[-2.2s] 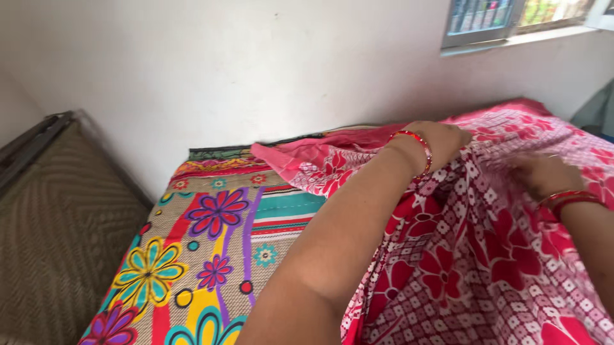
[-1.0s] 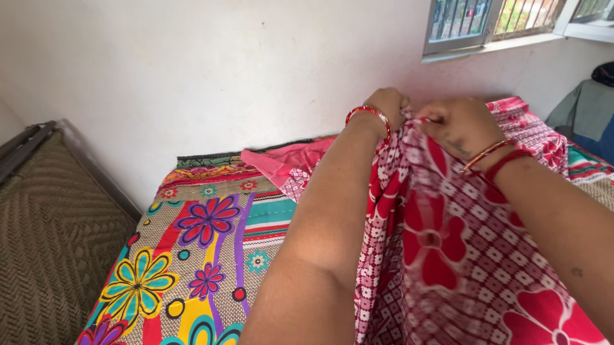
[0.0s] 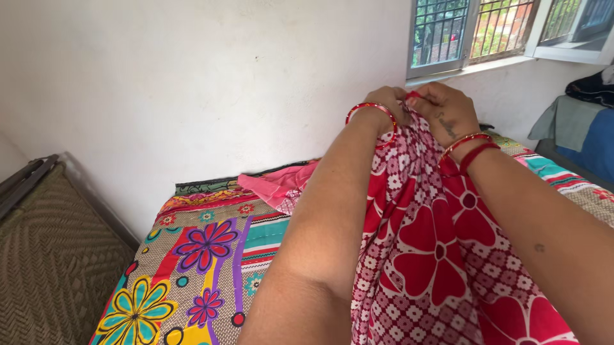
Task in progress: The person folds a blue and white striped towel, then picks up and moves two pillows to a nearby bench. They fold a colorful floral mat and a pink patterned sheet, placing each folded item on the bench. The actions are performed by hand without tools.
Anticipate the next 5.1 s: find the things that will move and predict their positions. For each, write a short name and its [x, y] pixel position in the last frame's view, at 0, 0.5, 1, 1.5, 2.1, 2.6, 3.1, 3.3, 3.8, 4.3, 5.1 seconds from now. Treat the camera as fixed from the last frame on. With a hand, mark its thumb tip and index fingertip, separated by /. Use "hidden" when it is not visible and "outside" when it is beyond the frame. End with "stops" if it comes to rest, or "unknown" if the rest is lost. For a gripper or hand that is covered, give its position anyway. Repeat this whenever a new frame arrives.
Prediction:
pink and red floral patterned sheet: [432, 235] [452, 238] [492, 226] [601, 252] outside outside outside outside outside outside hidden
left hand: [410, 124]/[405, 107] [450, 97]/[451, 91] [518, 161]/[477, 74] outside/[607, 71] outside outside outside outside outside outside unknown
right hand: [412, 104]/[414, 103] [429, 144]/[441, 113] [512, 91]/[517, 91] outside outside outside outside outside unknown

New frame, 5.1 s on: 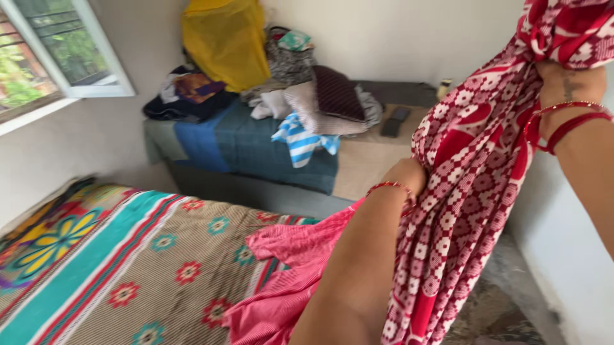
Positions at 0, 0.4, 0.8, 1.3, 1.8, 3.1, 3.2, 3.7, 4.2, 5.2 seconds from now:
pink and red floral patterned sheet: [456, 187] [555, 163] outside [534, 187] [485, 209] [512, 176] [519, 174] [515, 180] [471, 206] [511, 158]
left hand: [409, 196]/[409, 184] [521, 112]/[521, 115] outside [494, 111]/[483, 116] [489, 92]/[490, 94] [473, 172]/[466, 151] [477, 168]/[481, 166] [518, 124]/[513, 127] [475, 46]/[469, 55] [520, 73]/[511, 56]
right hand: [552, 62]/[563, 64] outside outside [570, 119]/[570, 127] [503, 134]/[506, 116] outside outside [593, 4]/[593, 7] [499, 105]/[491, 98] [533, 14]/[527, 32]

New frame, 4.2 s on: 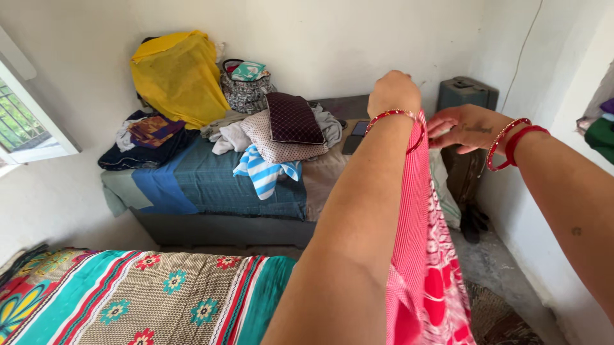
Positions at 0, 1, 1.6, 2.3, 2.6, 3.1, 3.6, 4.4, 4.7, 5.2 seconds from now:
pink and red floral patterned sheet: [424, 244] [451, 198] [489, 190] [498, 216] [484, 228] [470, 240] [536, 225] [505, 189] [519, 240] [530, 246]
left hand: [406, 78]/[403, 85] [447, 110]/[438, 90] outside/[420, 12] [425, 63]/[443, 35] [491, 1]/[446, 41] [505, 39]/[459, 60] [422, 111]/[419, 84] [319, 98]/[306, 108] [449, 83]/[422, 70] [512, 133]/[509, 140]
right hand: [436, 139]/[429, 129] [450, 50]/[450, 65] [440, 78]/outside [562, 23]/[538, 37] [537, 42]/[523, 30] [499, 80]/[498, 43] [585, 14]/[559, 30] outside [607, 24]/[592, 20] [607, 51]/[592, 43]

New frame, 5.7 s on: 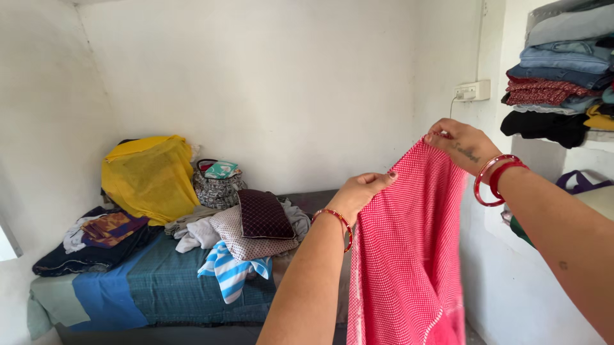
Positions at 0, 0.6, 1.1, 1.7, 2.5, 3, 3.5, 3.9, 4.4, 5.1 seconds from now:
pink and red floral patterned sheet: [408, 249] [401, 243] [387, 234] [429, 241] [425, 251] [427, 259] [451, 251] [428, 256] [436, 250] [485, 240]
left hand: [394, 173]/[392, 182] [344, 137]/[339, 132] [311, 150]/[310, 148] [392, 191]/[380, 181] [370, 132]/[372, 136] [386, 165]/[383, 163] [342, 216]/[334, 214] [407, 180]/[380, 173] [352, 304]/[344, 301] [415, 99]/[422, 95]
right hand: [426, 140]/[430, 140] [412, 171]/[416, 167] [448, 142]/[442, 143] [413, 124]/[415, 124] [400, 161]/[401, 140] [395, 177]/[397, 166] [450, 133]/[452, 127] [396, 146]/[419, 156] [424, 135]/[448, 152] [493, 125]/[528, 122]

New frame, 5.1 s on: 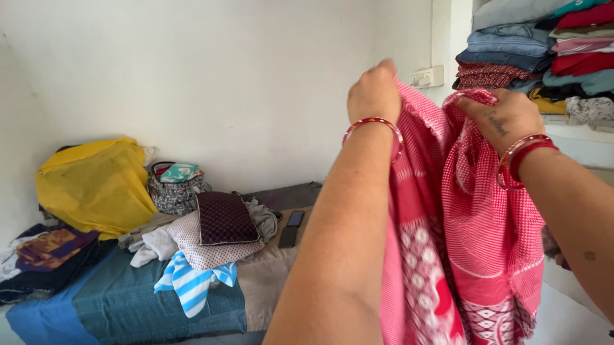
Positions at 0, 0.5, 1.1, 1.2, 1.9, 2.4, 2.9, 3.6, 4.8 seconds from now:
pink and red floral patterned sheet: [456, 220] [439, 241] [426, 246] [423, 246] [396, 240] [394, 259] [446, 217] [384, 255] [394, 261]
left hand: [382, 79]/[389, 74] [379, 145]/[357, 146] [358, 143]/[357, 142] [341, 152]/[340, 148] [274, 174]/[269, 173] [359, 147]/[350, 145] [309, 265]/[292, 258] [195, 159]/[194, 162] [359, 164]/[359, 154]
right hand: [460, 103]/[494, 99] [425, 140]/[425, 130] [402, 139]/[412, 136] [401, 133]/[405, 122] [444, 124]/[448, 123] [380, 151]/[375, 153] [499, 62]/[504, 41] [453, 118]/[471, 115] [367, 142]/[355, 131]

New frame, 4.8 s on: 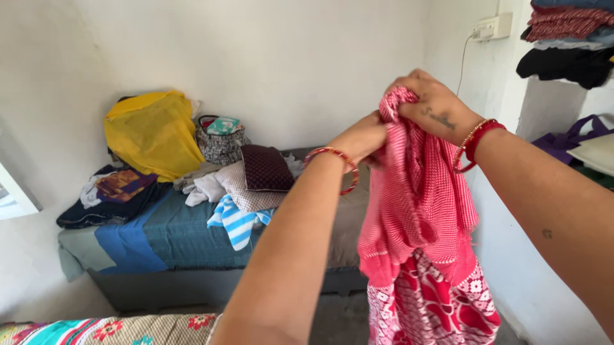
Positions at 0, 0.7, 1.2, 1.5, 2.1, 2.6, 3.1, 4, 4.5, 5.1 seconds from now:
pink and red floral patterned sheet: [422, 235] [399, 199] [386, 163] [386, 159] [395, 146] [322, 130] [215, 178] hidden hidden hidden
left hand: [392, 132]/[395, 122] [401, 65]/[394, 27] [385, 220]/[341, 177] [387, 227]/[358, 201] [351, 146]/[344, 145] [286, 42]/[267, 17] [157, 13]/outside unknown
right hand: [403, 109]/[391, 97] [396, 110]/[391, 106] [411, 47]/[411, 24] [403, 38]/[407, 11] [464, 70]/[446, 40] [360, 95]/[339, 90] [211, 77]/[189, 66] unknown

